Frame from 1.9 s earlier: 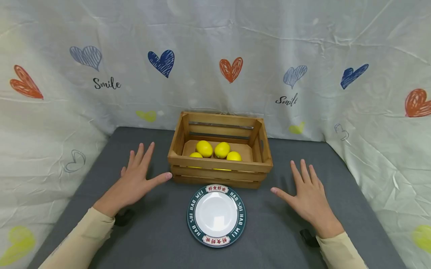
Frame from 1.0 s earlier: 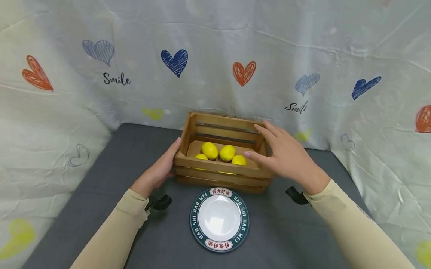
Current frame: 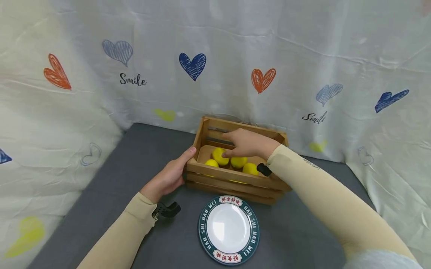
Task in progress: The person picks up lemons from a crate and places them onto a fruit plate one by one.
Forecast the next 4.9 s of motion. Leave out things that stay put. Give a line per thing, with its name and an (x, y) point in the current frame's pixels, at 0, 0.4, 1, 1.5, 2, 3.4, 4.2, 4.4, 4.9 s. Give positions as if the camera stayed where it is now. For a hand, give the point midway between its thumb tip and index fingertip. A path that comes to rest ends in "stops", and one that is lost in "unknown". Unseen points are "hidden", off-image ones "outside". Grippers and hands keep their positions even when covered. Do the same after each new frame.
yellow lemon: (220, 156) (220, 156) (218, 156) (219, 157) (226, 154) (258, 197) (247, 213) stops
right hand: (218, 147) (212, 153) (212, 161) (214, 163) (221, 158) (248, 202) (240, 215) stops

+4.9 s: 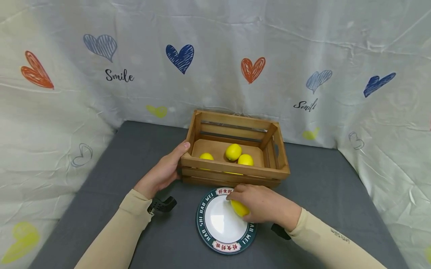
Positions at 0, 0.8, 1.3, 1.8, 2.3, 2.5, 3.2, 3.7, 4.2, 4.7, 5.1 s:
right hand: (235, 209) (233, 210) (232, 200) (231, 161) (228, 144) (227, 148) (227, 155) (226, 159) (225, 150) (229, 150) (234, 156)

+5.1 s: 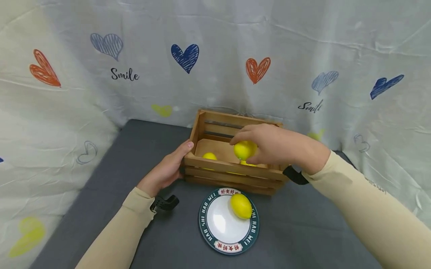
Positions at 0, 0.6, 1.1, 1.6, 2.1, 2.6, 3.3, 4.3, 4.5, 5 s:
yellow lemon: (245, 149) (231, 191) (223, 207) (219, 209) (220, 209) (219, 210) (218, 203) stops
right hand: (238, 156) (226, 196) (217, 210) (214, 211) (215, 212) (214, 212) (216, 165) (204, 160) stops

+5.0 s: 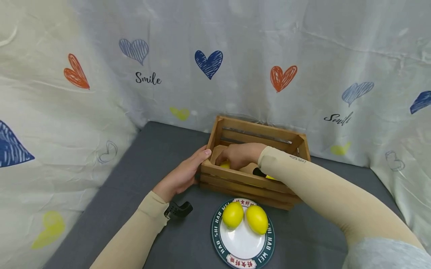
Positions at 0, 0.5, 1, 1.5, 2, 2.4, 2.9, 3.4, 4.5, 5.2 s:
yellow lemon: (226, 165) (237, 159) (263, 158) (273, 186) (253, 240) (244, 250) (241, 251) (241, 249) (236, 240) (236, 240)
right hand: (222, 169) (232, 163) (255, 164) (264, 192) (246, 245) (238, 255) (234, 255) (235, 252) (254, 160) (260, 175)

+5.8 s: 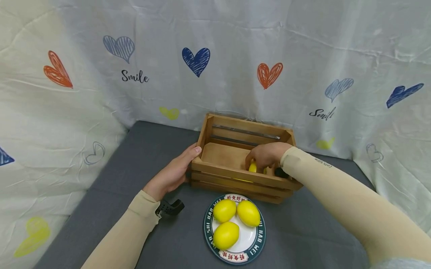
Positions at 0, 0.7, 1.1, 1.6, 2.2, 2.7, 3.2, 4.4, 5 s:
yellow lemon: (254, 167) (262, 157) (274, 152) (284, 170) (261, 230) (253, 245) (249, 248) stops
right hand: (251, 172) (257, 161) (266, 157) (276, 176) (255, 237) (249, 252) (243, 254) (246, 154) (236, 167)

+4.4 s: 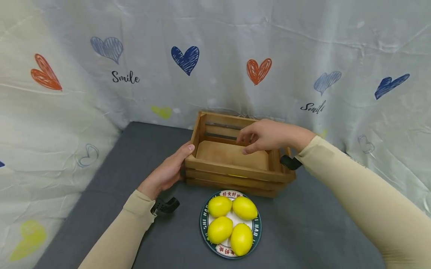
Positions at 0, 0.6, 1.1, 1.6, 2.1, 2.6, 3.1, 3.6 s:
yellow lemon: hidden hidden hidden (234, 165) (247, 160) (271, 156) (274, 188) (258, 219)
right hand: (238, 150) (229, 164) (231, 170) (230, 171) (240, 164) (262, 159) (265, 194) (250, 225)

